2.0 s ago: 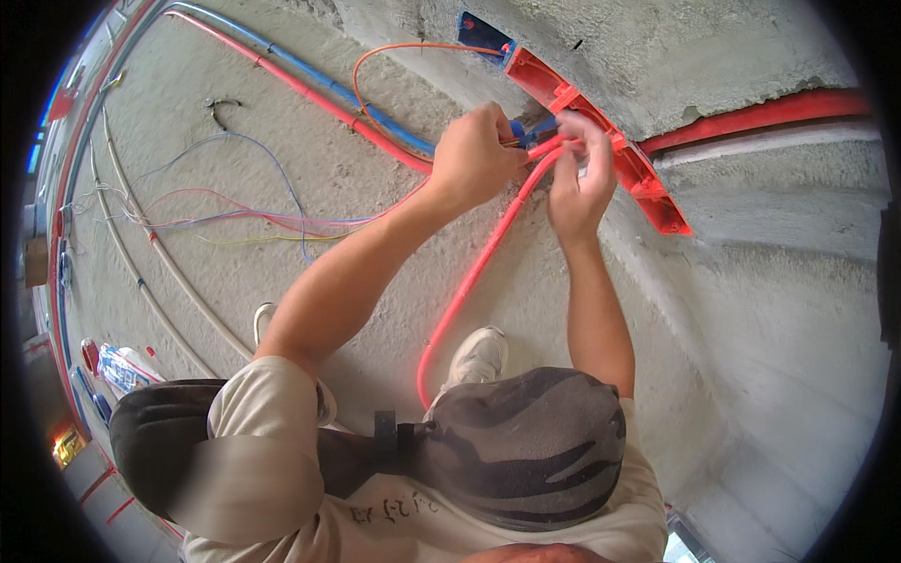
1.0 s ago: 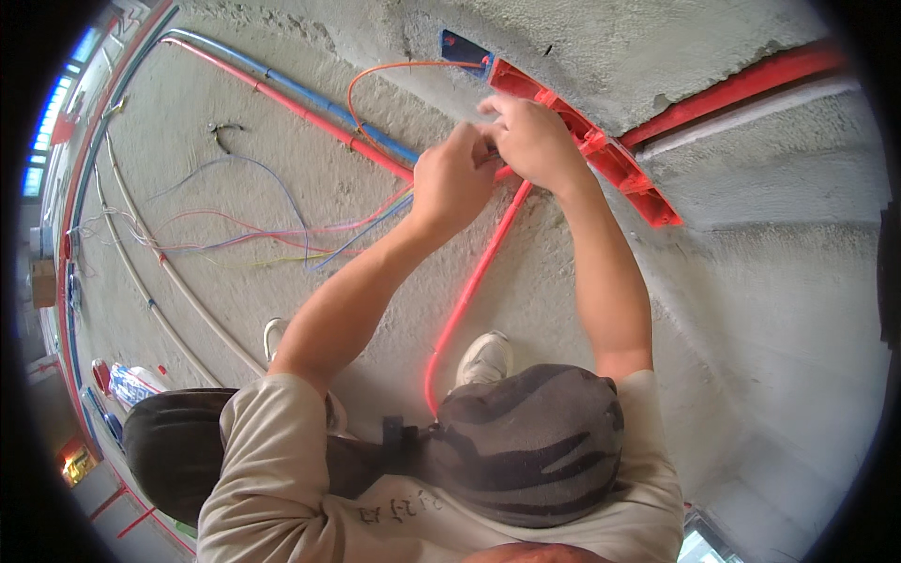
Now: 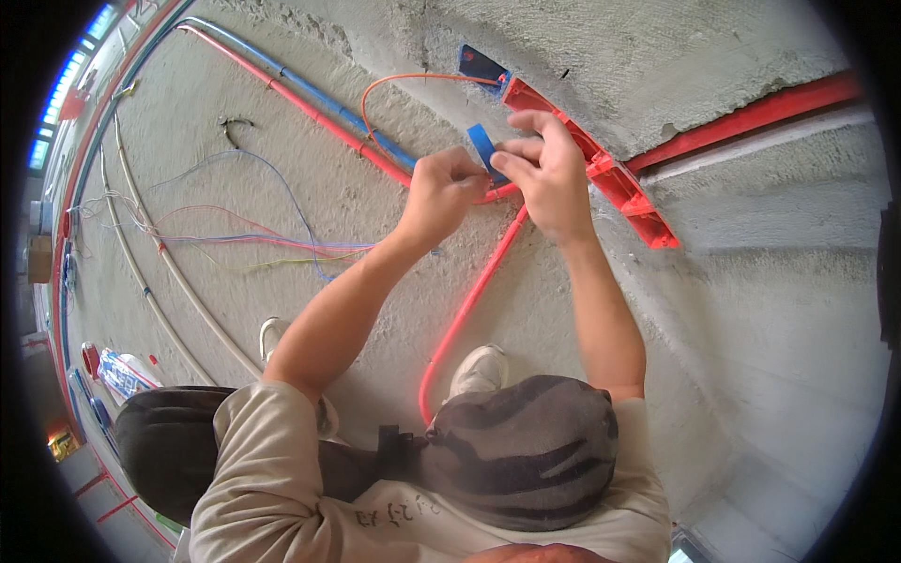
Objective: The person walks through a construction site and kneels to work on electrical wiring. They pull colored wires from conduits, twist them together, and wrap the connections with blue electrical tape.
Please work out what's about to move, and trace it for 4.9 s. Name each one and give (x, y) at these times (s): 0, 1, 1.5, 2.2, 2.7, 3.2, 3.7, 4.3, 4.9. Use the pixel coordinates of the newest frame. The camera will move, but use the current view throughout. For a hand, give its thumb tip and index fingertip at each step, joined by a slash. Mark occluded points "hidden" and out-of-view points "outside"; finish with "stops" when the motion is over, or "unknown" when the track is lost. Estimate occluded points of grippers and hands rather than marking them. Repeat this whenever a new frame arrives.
blue electrical tape roll: (484, 151) hidden hidden (544, 275) stops
bundle of colored wires: (338, 249) (329, 250) (327, 249) (371, 224) (189, 146) hidden hidden (133, 96) (186, 168)
left hand: (484, 179)/(481, 178) (489, 184)/(491, 186) (517, 199)/(506, 185) (478, 211)/(488, 202) (113, 174)/(120, 163) unknown
right hand: (500, 159)/(515, 126) (508, 202)/(509, 204) (502, 197)/(502, 201) (521, 235)/(517, 218) (625, 166)/(604, 156) (622, 167)/(625, 156) (625, 136)/(620, 154) (644, 142)/(648, 149) (614, 112)/(594, 128)

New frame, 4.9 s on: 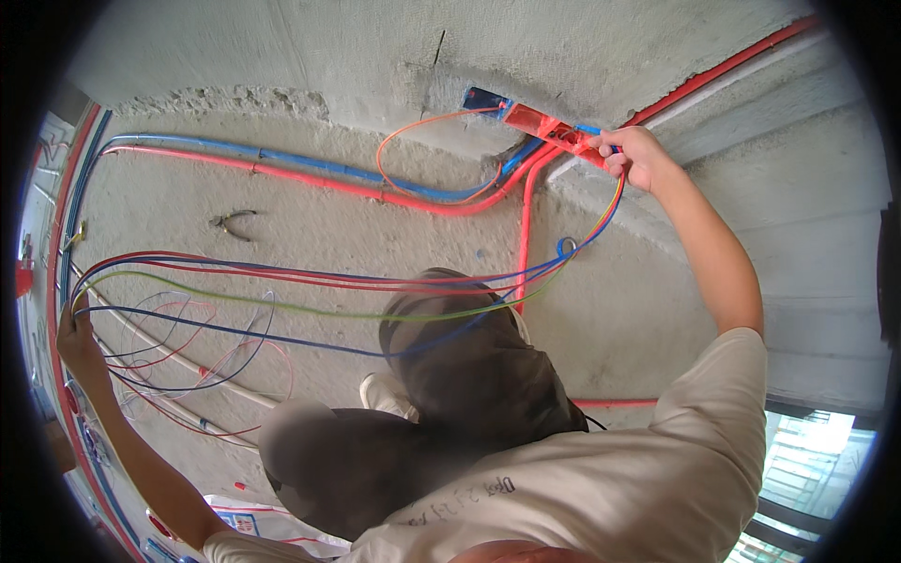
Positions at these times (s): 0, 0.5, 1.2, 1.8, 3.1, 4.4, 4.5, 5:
bundle of colored wires: (310, 280) (322, 280) (348, 289) (348, 289) outside (463, 55) (423, 95) (725, 12)
left hand: (78, 304)/(79, 292) (100, 288)/(102, 290) (145, 308)/(137, 332) (163, 314)/(157, 337) unknown
right hand: (602, 129)/(593, 144) (605, 141)/(596, 157) (607, 130)/(610, 131) (589, 143)/(592, 144) (579, 113)/(587, 114) (664, 38)/(651, 59) (626, 66)/(617, 78) (714, 15)/(691, 20)

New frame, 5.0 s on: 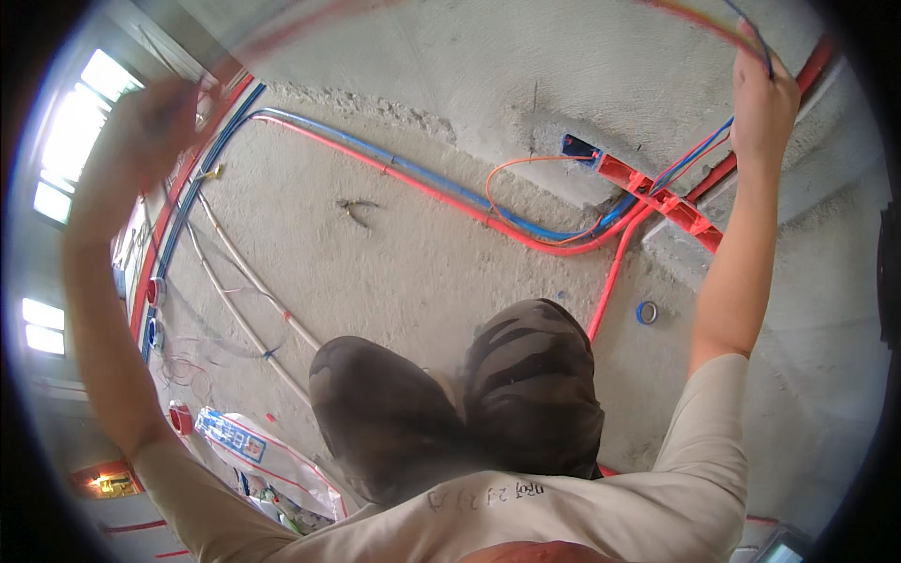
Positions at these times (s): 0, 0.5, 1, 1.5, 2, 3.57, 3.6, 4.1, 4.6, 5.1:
bundle of colored wires: (690, 17) (661, 48) (654, 109) (465, 92) (445, 74) (428, 99) (419, 90) (408, 87) outside (469, 96)
left hand: (189, 137)/(196, 136) (219, 92)/(228, 91) (616, 93)/(609, 80) (215, 164)/(214, 160) (367, 125)/(366, 123) (279, 163)/(277, 155) (286, 142)/(281, 127) (256, 192)/(253, 190) outside (338, 93)/(326, 100)
right hand: (738, 39)/(728, 52) (644, 73)/(655, 108) (628, 121)/(636, 145) (662, 116)/(660, 124) (694, 66)/(693, 66) (683, 114)/(681, 107) (665, 125)/(664, 118) (732, 75)/(725, 66) (708, 51)/(707, 50) (605, 133)/(608, 129)

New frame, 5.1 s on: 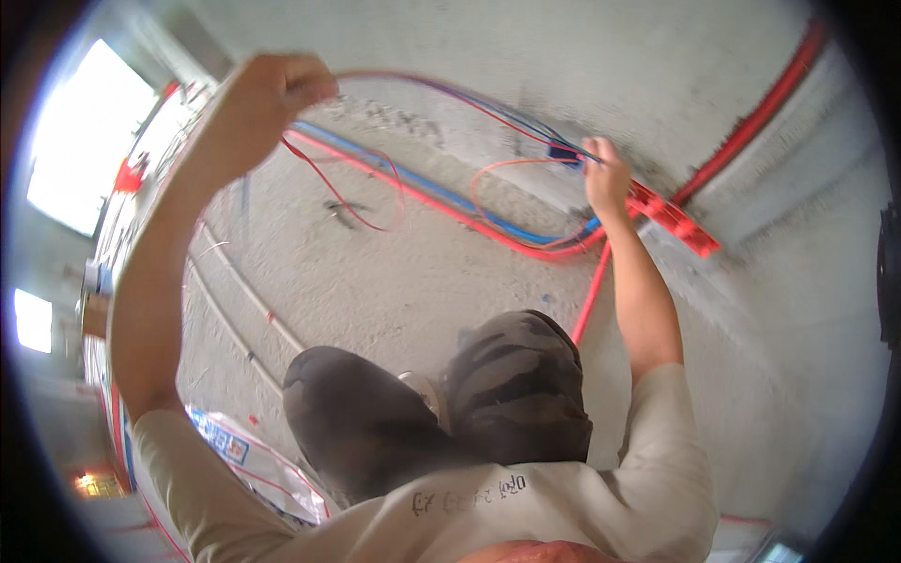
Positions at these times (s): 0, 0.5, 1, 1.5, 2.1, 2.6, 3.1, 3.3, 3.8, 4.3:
bundle of colored wires: (458, 93) (591, 82) (449, 228) (533, 237) (553, 229) (534, 236) (456, 258) (406, 304) (428, 282) (399, 266)
left hand: (322, 85)/(310, 92) (534, 85)/(497, 86) (631, 157)/(620, 151) (598, 214)/(587, 215) (562, 241)/(555, 242) (530, 251)/(519, 258) (380, 302)/(373, 305) (338, 342)/(335, 341) (343, 330)/(350, 299) (488, 262)/(492, 258)
right hand: (595, 135)/(598, 131) (668, 108)/(662, 104) (631, 143)/(630, 128) (613, 210)/(620, 187) (548, 294)/(549, 276) (704, 288)/(704, 249) (553, 312)/(544, 305) (559, 286)/(559, 270) (524, 227)/(509, 228) (555, 218)/(562, 200)

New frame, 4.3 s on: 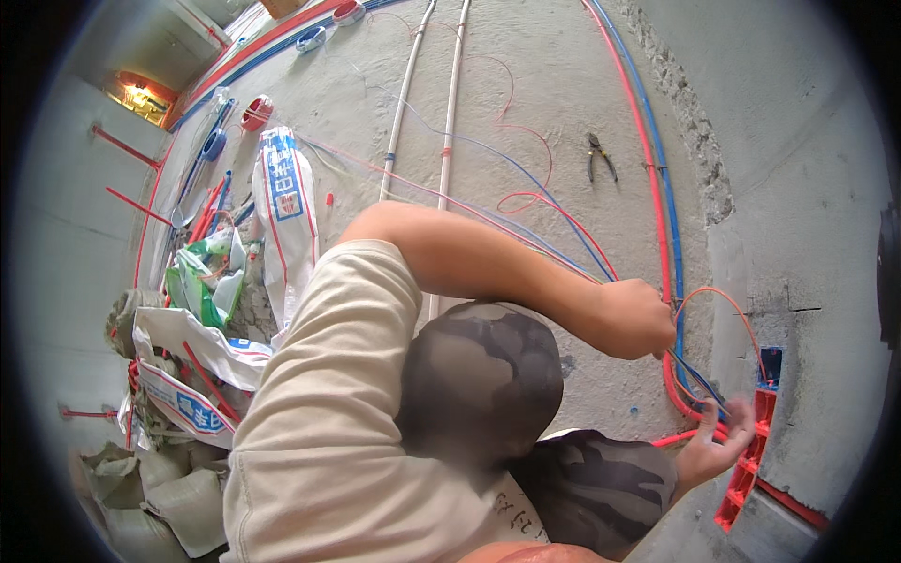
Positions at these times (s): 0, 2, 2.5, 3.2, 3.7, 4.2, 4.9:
bundle of colored wires: (577, 255) (839, 197) (835, 266) (815, 107) (810, 313) (808, 315) hidden
right hand: (718, 387)/(735, 380) (838, 430)/(844, 421) (844, 439)/(824, 446) (800, 407)/(801, 403) (785, 403)/(792, 399) (846, 418)/(838, 420) unknown

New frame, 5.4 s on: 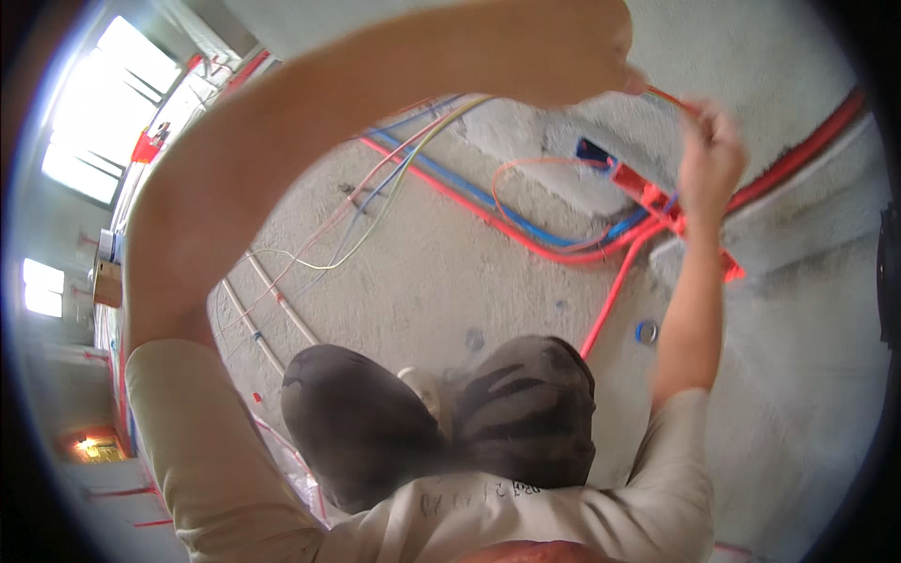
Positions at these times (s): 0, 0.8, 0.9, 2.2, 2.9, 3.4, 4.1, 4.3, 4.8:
bundle of colored wires: (443, 120) (650, 196) (647, 196) (411, 77) (604, 129) (590, 189) (529, 174) (573, 210) (544, 218)
left hand: (601, 77)/(571, 86) (649, 208)/(643, 197) (627, 212)/(623, 206) (398, 90)/(395, 103) (567, 146)/(541, 150) (543, 197)/(562, 161) (443, 158)/(454, 134) (517, 181)/(534, 157) (448, 252)/(453, 230)
right hand: (684, 108)/(686, 104) (650, 180)/(649, 161) (661, 179)/(662, 157) (683, 153)/(683, 143) (666, 178)/(667, 169) (685, 166)/(678, 168) (675, 193)/(675, 190) (679, 191)/(676, 188) (716, 178)/(707, 170)

